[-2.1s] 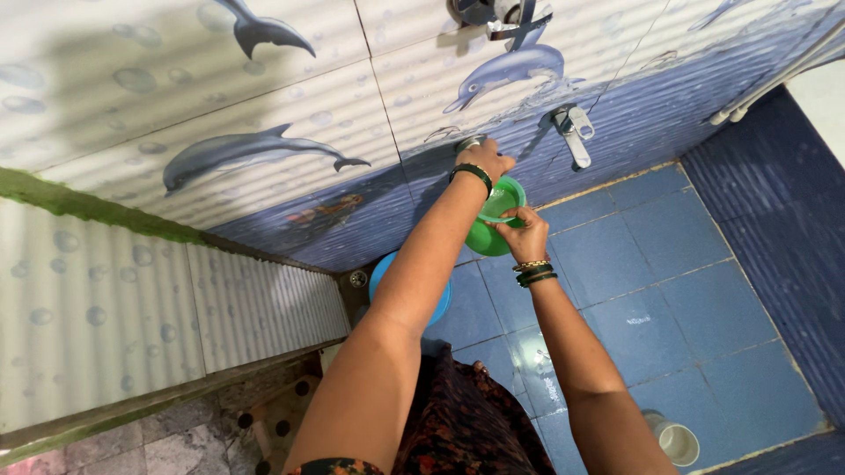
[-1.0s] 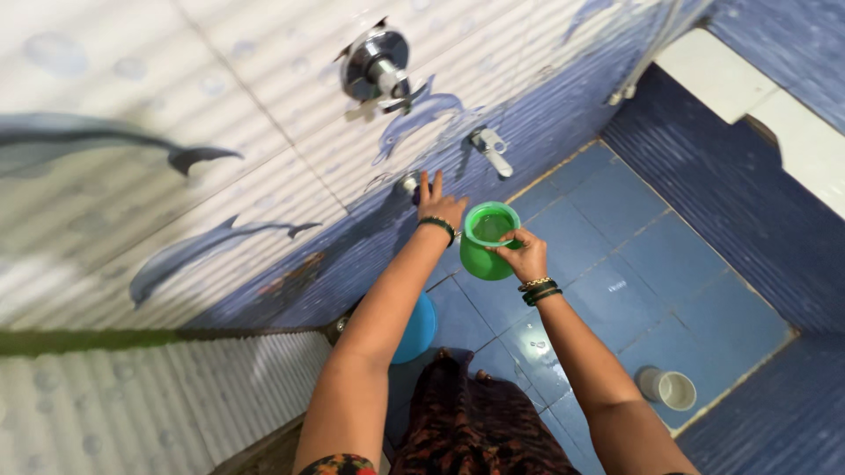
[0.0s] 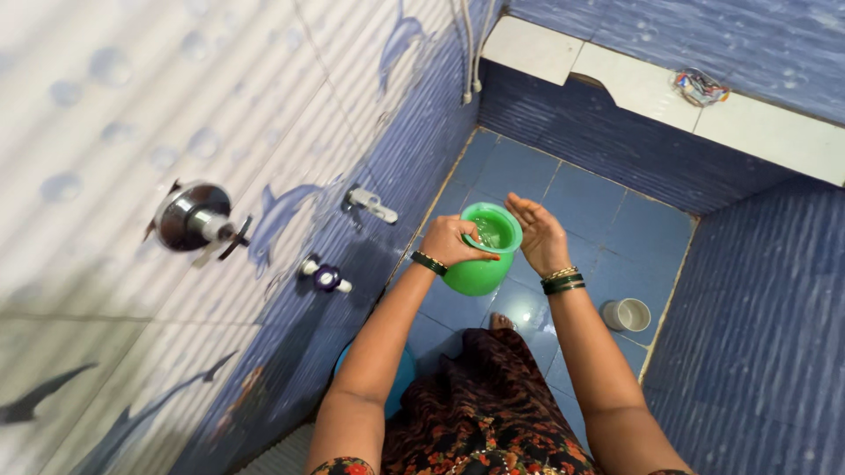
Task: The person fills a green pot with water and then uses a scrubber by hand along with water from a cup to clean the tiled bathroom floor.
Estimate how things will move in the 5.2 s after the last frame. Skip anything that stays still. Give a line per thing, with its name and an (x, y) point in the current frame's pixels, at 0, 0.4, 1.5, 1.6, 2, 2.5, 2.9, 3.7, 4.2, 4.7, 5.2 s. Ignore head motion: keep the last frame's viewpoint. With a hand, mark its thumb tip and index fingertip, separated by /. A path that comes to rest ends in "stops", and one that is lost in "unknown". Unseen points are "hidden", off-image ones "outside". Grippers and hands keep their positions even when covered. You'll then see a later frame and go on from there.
green plastic pot: (481, 255) (546, 244) (556, 214) (560, 208) (597, 195) (620, 204) (619, 202) (712, 222) (744, 229) (822, 237) (821, 249)
left hand: (494, 260)/(472, 243) (573, 231)/(543, 219) (580, 194)/(549, 189) (591, 182)/(559, 178) (613, 199)/(591, 182) (638, 203)/(620, 185) (661, 178)/(626, 174) (738, 222)/(717, 209) (803, 206)/(758, 202) outside/(833, 226) outside/(830, 226)
right hand: (540, 212)/(520, 203) (588, 180)/(564, 175) (569, 150)/(551, 145) (572, 150)/(556, 145) (627, 141)/(616, 128) (656, 154)/(645, 141) (646, 161)/(634, 150) (763, 191)/(751, 177) (774, 199)/(761, 185) outside outside/(843, 215)

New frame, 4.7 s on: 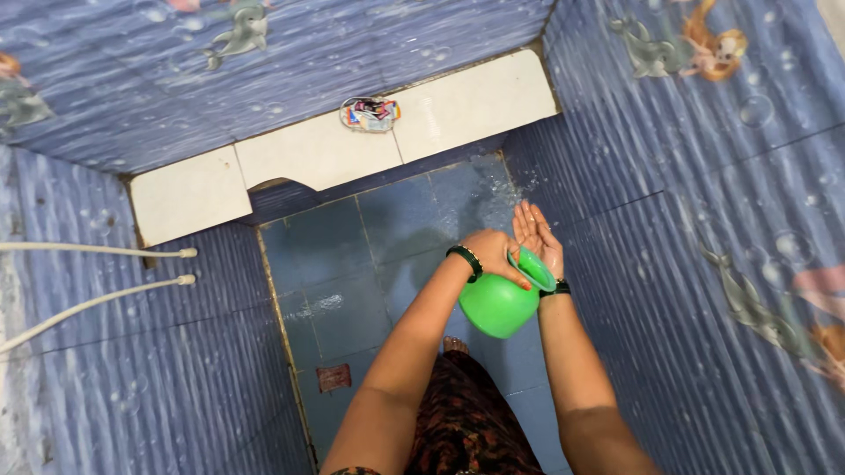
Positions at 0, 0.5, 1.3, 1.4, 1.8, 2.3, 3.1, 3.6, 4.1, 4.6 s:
green plastic pot: (503, 296) (521, 281) (485, 277) (473, 283) (420, 288) (299, 314) outside outside outside outside
left hand: (524, 292)/(508, 269) (537, 243)/(520, 240) (465, 236)/(455, 247) (449, 244)/(444, 251) (372, 259)/(388, 258) (229, 320)/(276, 318) outside/(140, 451) outside outside outside
right hand: (541, 222)/(532, 204) (541, 221)/(529, 204) (470, 213)/(451, 200) (457, 218)/(439, 205) (404, 241)/(386, 230) (279, 285)/(263, 294) outside/(149, 433) outside outside outside

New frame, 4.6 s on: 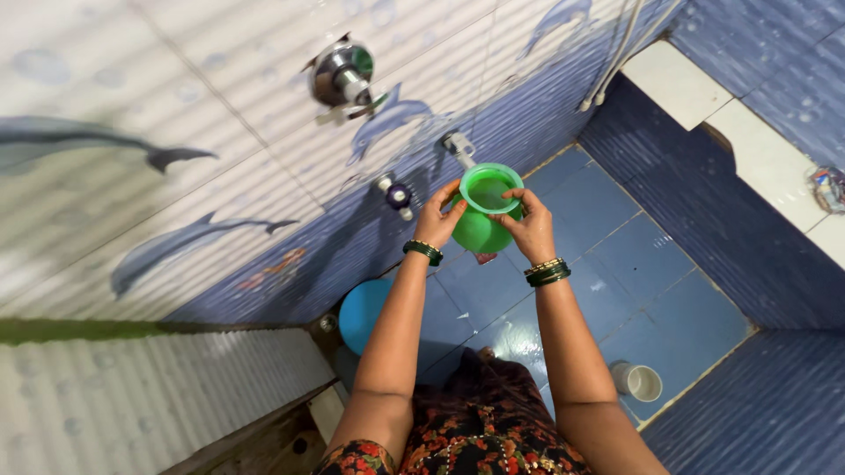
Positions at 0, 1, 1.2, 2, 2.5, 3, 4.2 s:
green plastic pot: (487, 208) (365, 294) (359, 292) (355, 294) (357, 296) (357, 303) (347, 297)
left hand: (465, 202)/(461, 181) (356, 287)/(350, 267) (352, 291)/(344, 274) (345, 292)/(337, 283) (347, 296)/(339, 286) (343, 301)/(336, 290) (450, 278)/(447, 263)
right hand: (493, 215)/(504, 197) (389, 295)/(389, 275) (383, 295)/(381, 275) (370, 295)/(362, 279) (371, 298)/(363, 286) (374, 304)/(363, 294) (476, 280)/(477, 264)

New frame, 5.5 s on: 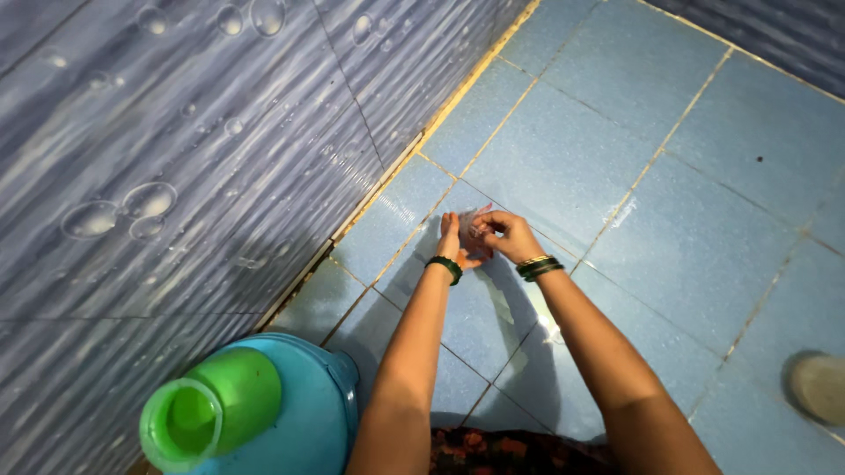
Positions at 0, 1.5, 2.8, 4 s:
red scrubber pad: (473, 232) (760, 291) (738, 356) hidden
white plastic cup: (819, 388) (819, 388) (689, 286) (648, 310)
left hand: (470, 222)/(468, 213) (758, 237)/(769, 255) (712, 286)/(693, 259) (660, 316)/(672, 293)
right hand: (487, 238)/(479, 224) (791, 278)/(779, 281) (730, 341)/(740, 330) (632, 284)/(626, 280)

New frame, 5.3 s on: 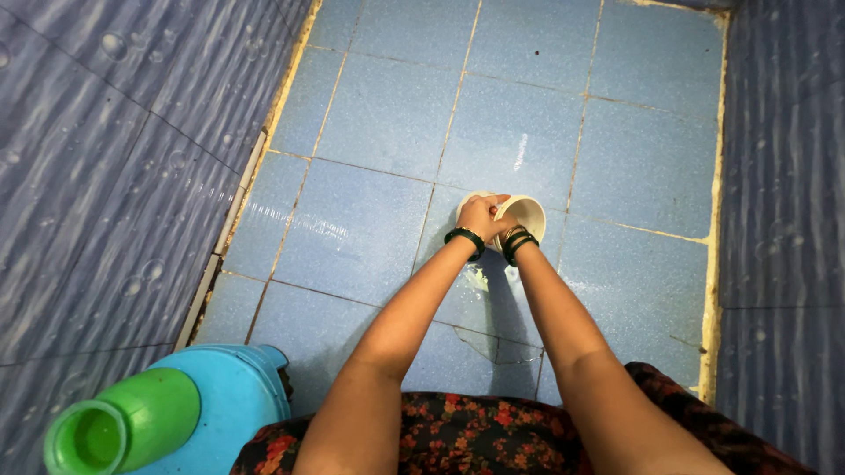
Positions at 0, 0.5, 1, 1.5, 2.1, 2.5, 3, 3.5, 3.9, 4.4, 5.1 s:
red scrubber pad: hidden (498, 179) (531, 146) (518, 163) (550, 124) (580, 103) (582, 100) (586, 100) (586, 99) (654, 126) (594, 161)
white plastic cup: (512, 219) (458, 196) (391, 164) (400, 178) stops
left hand: (504, 222)/(506, 195) (438, 196)/(432, 176) (389, 168)/(371, 147) (496, 191)/(495, 167) (531, 165)/(531, 147) (523, 176)/(520, 146) (523, 177)/(522, 142) (526, 171)/(526, 138) (533, 172)/(529, 138) (541, 174)/(537, 140) (598, 178)/(594, 151)
right hand: (480, 210)/(475, 204) (512, 170)/(511, 163) (531, 160)/(527, 157) (524, 178)/(519, 167) (541, 146)/(546, 122) (554, 122)/(574, 101) (562, 124)/(578, 100) (565, 122)/(579, 101) (573, 119)/(582, 99) (629, 143)/(647, 125) (625, 178)/(626, 157)

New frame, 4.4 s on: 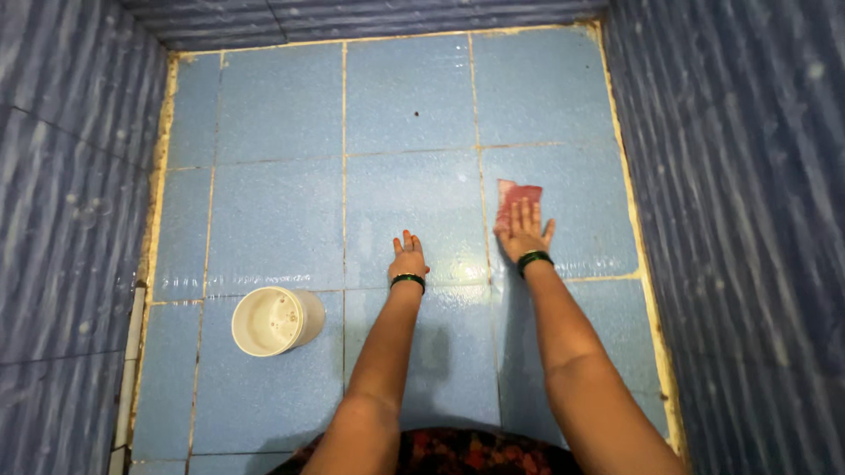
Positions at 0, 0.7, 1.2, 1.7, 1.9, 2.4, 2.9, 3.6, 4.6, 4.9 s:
red scrubber pad: (518, 206) (470, 253) (469, 231) (390, 200) (365, 208) (376, 243) (377, 218) (413, 169) (312, 180) (266, 182)
left hand: (425, 272)/(412, 236) (477, 271)/(467, 242) (496, 254)/(472, 224) (419, 215)/(391, 191) (397, 220)/(364, 200) (375, 240)/(349, 223) (342, 238)/(314, 217) (390, 242)/(366, 205) (258, 251)/(232, 226) (250, 257)/(211, 236)
right hand: (497, 228)/(512, 204) (499, 272)/(495, 250) (514, 281)/(522, 262) (509, 291)/(516, 273) (504, 297)/(509, 280) (409, 283)/(400, 259) (364, 256)/(369, 224) (398, 195)/(404, 170) (296, 212)/(303, 182) (252, 214)/(258, 185)

